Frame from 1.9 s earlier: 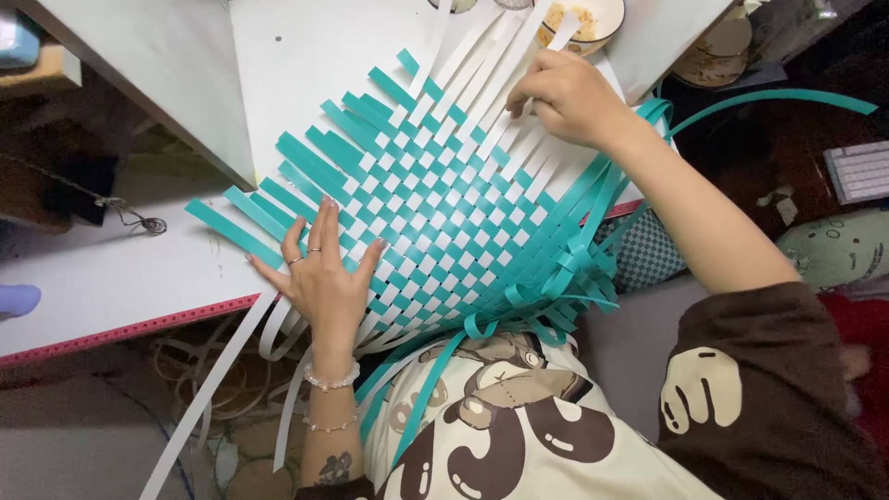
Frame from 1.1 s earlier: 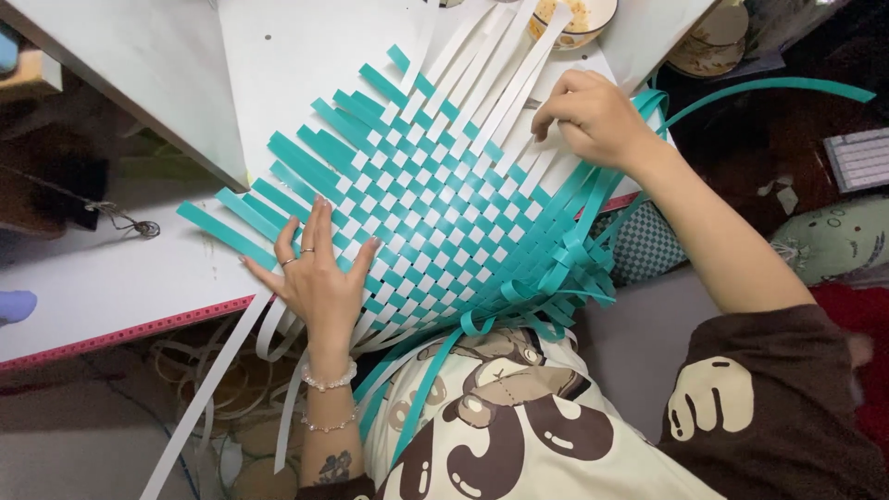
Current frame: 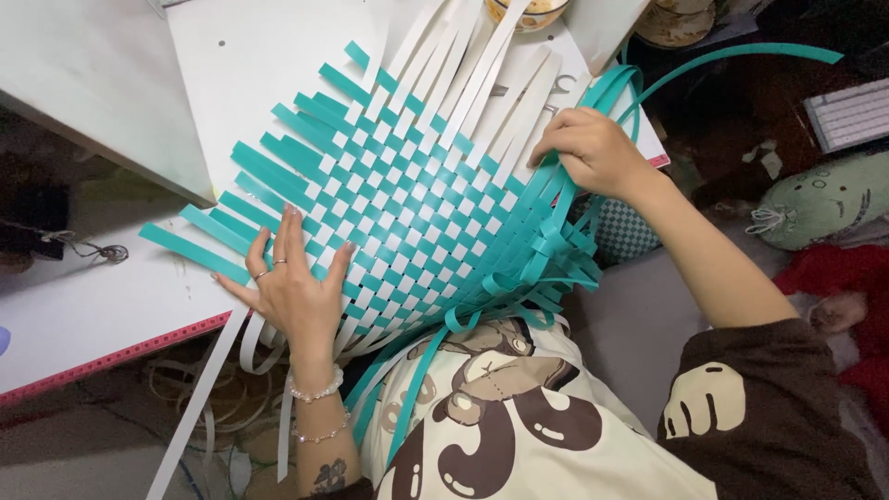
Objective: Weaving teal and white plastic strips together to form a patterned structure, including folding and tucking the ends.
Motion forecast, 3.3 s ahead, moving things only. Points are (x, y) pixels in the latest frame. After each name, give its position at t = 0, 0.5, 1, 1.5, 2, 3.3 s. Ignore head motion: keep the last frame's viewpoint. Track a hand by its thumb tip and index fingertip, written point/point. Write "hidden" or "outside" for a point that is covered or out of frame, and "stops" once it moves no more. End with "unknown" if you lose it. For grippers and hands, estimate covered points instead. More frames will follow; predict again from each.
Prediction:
right hand: (570, 148)/(534, 165) (590, 188)/(566, 190) (580, 189)/(558, 186) (539, 183)/(511, 184) (551, 164)/(530, 156) (527, 149)/(499, 147)

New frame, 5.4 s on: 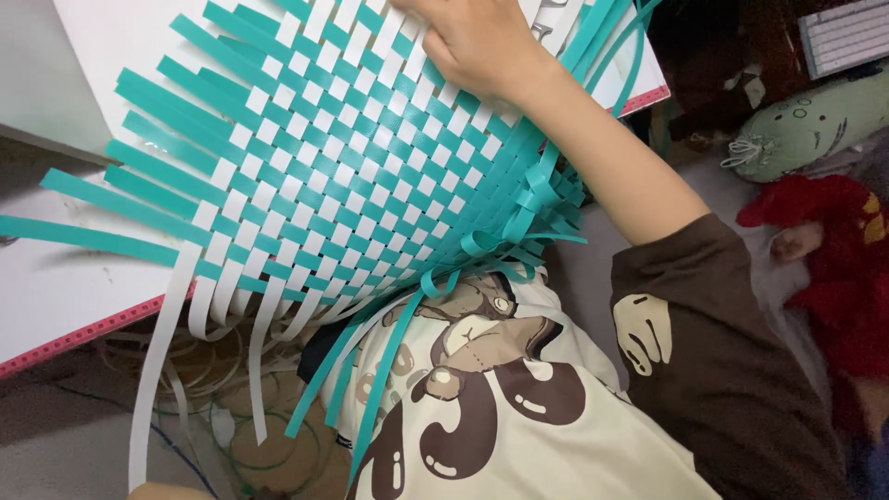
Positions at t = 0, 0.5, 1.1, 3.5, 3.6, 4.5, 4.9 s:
teal and white woven panel: hidden (353, 165) (352, 177) hidden (367, 198) (397, 198) (397, 198)
long white plastic strip: hidden hidden hidden (390, 425) outside (143, 328) (548, 381)

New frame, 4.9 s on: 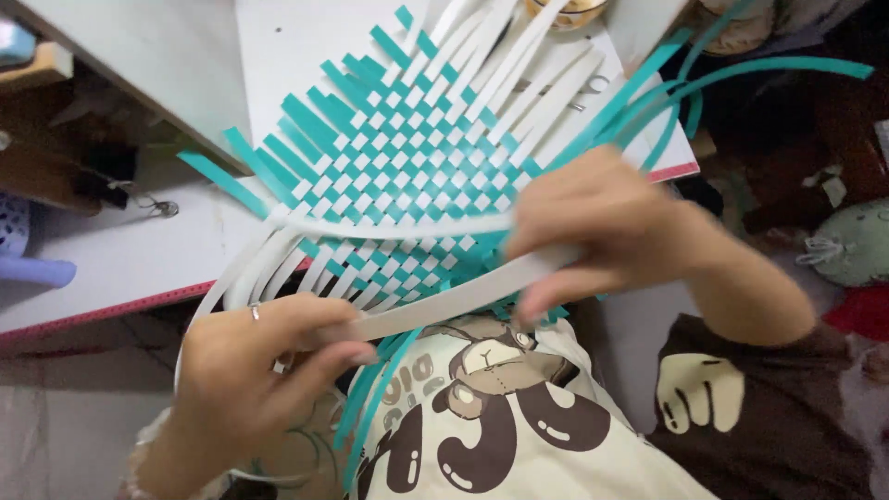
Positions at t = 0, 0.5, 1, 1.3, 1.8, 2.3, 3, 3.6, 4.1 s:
teal and white woven panel: (410, 187) (410, 187) (421, 187) (425, 193) (430, 194) (427, 190) (426, 197) (423, 190) (420, 192)
long white plastic strip: (458, 303) (563, 141) (605, 20) outside outside outside outside (579, 28) (570, 34)
left hand: (361, 355)/(352, 328) (320, 254)/(317, 251) (373, 79)/(357, 51) (406, 65)/(381, 27) (431, 86)/(424, 55) (424, 64)/(422, 38) (418, 67)/(417, 49) (402, 30)/(404, 16) (378, 30)/(386, 21)
right hand: (527, 324)/(519, 265) (744, 155)/(739, 125) (445, 55)/(439, 50) outside outside outside (452, 11)/(440, 12) (421, 22)/(421, 31) (415, 25)/(412, 29)

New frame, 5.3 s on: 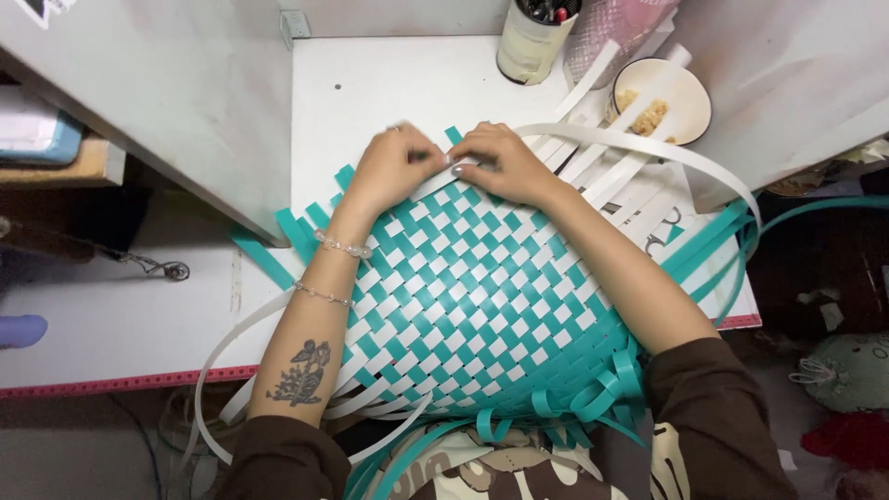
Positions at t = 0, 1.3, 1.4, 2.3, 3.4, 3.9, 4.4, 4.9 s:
long white plastic strip: (639, 144) (681, 96) (684, 96) (692, 97) (671, 89) stops
left hand: (446, 157)/(446, 154) (433, 159)/(446, 158) (437, 158)/(447, 158) (440, 168)/(442, 128) (426, 173)/(428, 160) (412, 168)/(415, 143) (427, 181)/(421, 161) (424, 185)/(403, 144)
right hand: (452, 168)/(446, 161) (491, 121)/(487, 123) (491, 121)/(487, 123) (471, 135)/(467, 129) (446, 165)/(448, 166) (449, 168)/(448, 168) (436, 178)/(442, 168) (437, 183)/(442, 166)

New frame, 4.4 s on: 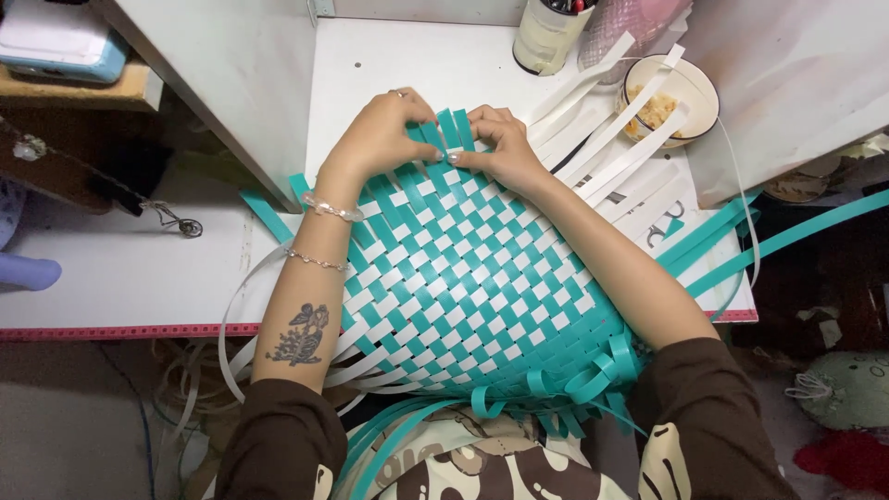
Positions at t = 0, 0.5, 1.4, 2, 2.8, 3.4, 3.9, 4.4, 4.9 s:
long white plastic strip: (678, 79) (677, 80) (656, 83) (637, 85) (638, 86) (646, 84) (653, 86) (627, 76) (629, 76)
left hand: (439, 157)/(435, 138) (436, 161)/(419, 121) (407, 181)/(415, 118) (419, 161)/(408, 139) (409, 169)/(413, 157) (413, 169)/(419, 148) (410, 156)/(409, 135) (317, 248)/(304, 215) (290, 281)/(298, 285)
right hand: (448, 157)/(454, 148) (449, 162)/(455, 145) (424, 167)/(418, 163) (431, 155)/(427, 162) (429, 155)/(429, 156) (429, 154)/(430, 154) (423, 169)/(425, 167) stops

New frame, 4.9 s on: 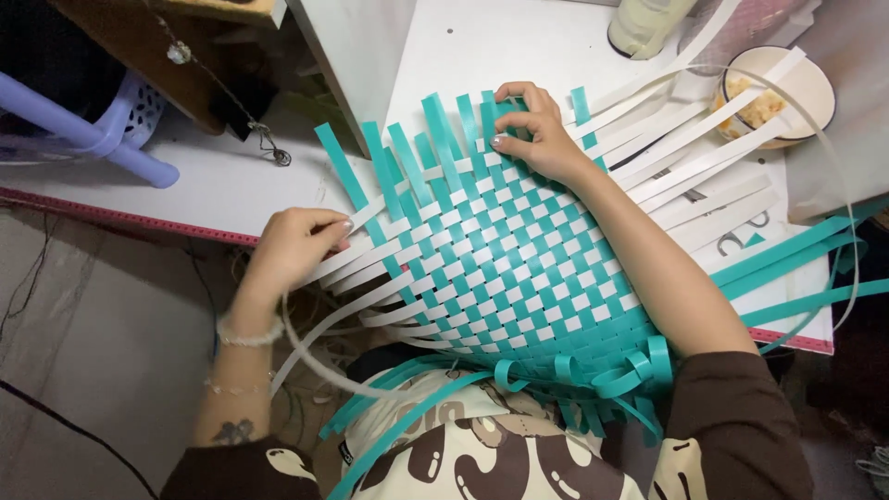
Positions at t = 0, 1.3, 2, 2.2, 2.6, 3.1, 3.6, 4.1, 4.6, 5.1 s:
long white plastic strip: (729, 68) (755, 77) (738, 71) (737, 72) (743, 63) (744, 66) (740, 72) (733, 70) (704, 69) (702, 66)
left hand: (347, 226)/(354, 232) (482, 152)/(479, 153) (451, 152)/(431, 140) (448, 127)/(405, 105) (450, 160)/(454, 138) (441, 162)/(435, 137) (437, 157)/(422, 120) (429, 174)/(420, 179) (421, 179)/(417, 180) (428, 177)/(411, 144)
right hand: (491, 142)/(496, 144) (491, 151)/(491, 144) (469, 161)/(466, 157) (466, 162)/(467, 159) (465, 148)/(474, 148) (469, 147)/(471, 152) (468, 155)/(466, 158) (465, 163)/(457, 133) (463, 169)/(453, 146) (457, 179)/(440, 161)

